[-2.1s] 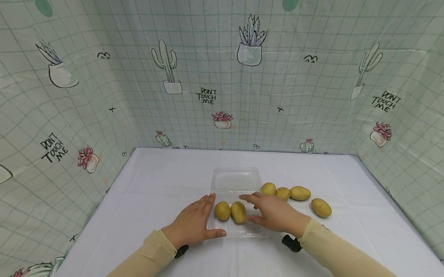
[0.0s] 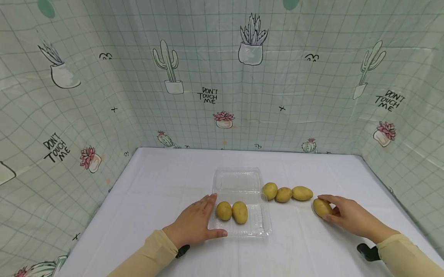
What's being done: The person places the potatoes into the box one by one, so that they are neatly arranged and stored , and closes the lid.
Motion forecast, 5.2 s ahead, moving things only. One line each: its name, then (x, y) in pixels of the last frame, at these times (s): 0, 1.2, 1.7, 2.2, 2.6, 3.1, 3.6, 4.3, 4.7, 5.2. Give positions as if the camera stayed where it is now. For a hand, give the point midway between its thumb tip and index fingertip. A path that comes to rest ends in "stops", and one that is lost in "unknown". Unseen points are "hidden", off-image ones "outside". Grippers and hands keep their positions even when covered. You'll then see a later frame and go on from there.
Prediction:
oval yellow potato: (323, 209) (321, 209) (321, 209) (321, 209) (321, 209) (316, 208) (301, 203) (266, 200) (259, 204) (255, 209)
right hand: (320, 206) (317, 206) (316, 206) (316, 206) (315, 207) (312, 205) (298, 201) (264, 199) (256, 203) (252, 208)

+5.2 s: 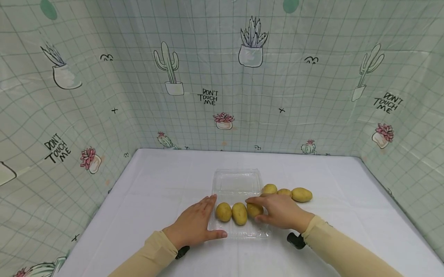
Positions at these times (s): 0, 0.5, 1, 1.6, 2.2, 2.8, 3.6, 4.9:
right hand: (252, 209) (251, 211) (251, 211) (254, 209) (258, 204) (274, 197) (282, 196) (286, 199)

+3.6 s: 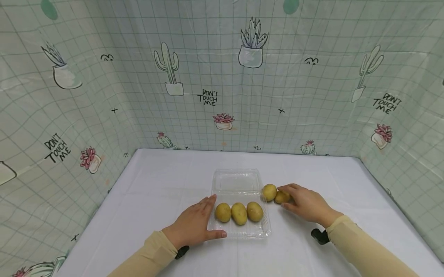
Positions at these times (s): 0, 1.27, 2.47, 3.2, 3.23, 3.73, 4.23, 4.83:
small yellow potato: (282, 197) (284, 201) (287, 207) (287, 211) stops
right hand: (282, 196) (285, 199) (286, 206) (286, 208) (285, 208) (283, 210) stops

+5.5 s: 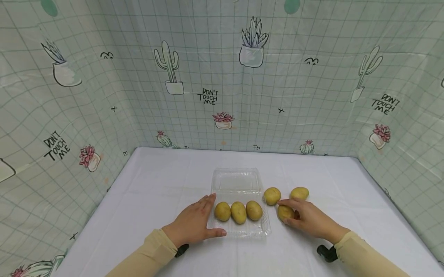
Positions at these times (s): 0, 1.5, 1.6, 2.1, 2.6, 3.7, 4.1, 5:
small yellow potato: (286, 213) (243, 212) (241, 213) (232, 220) (231, 220) (225, 223) stops
right hand: (282, 211) (241, 211) (238, 212) (229, 218) (228, 218) (224, 220) stops

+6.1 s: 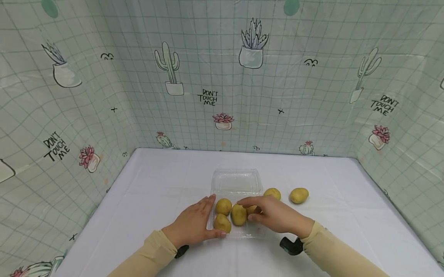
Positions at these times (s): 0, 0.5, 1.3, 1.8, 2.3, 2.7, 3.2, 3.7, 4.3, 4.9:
long yellow potato: (299, 195) (299, 195) (299, 196) (299, 196) (299, 196) (299, 198) (298, 199) (296, 200) (296, 200) (287, 195)
right hand: (245, 210) (272, 204) (298, 194) (300, 196) (300, 195) (297, 196) (292, 197) (291, 197) (290, 198) (282, 194)

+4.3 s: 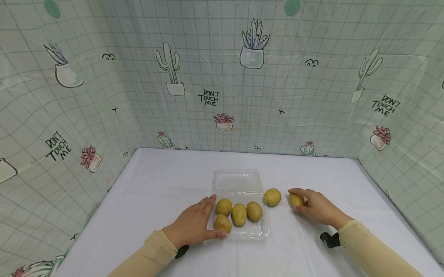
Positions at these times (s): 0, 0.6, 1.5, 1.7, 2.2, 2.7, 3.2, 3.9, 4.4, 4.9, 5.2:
long yellow potato: (296, 201) (288, 196) (248, 215) (242, 219) (242, 221) (242, 223) (242, 223) (242, 224) stops
right hand: (291, 198) (283, 194) (244, 214) (240, 218) stops

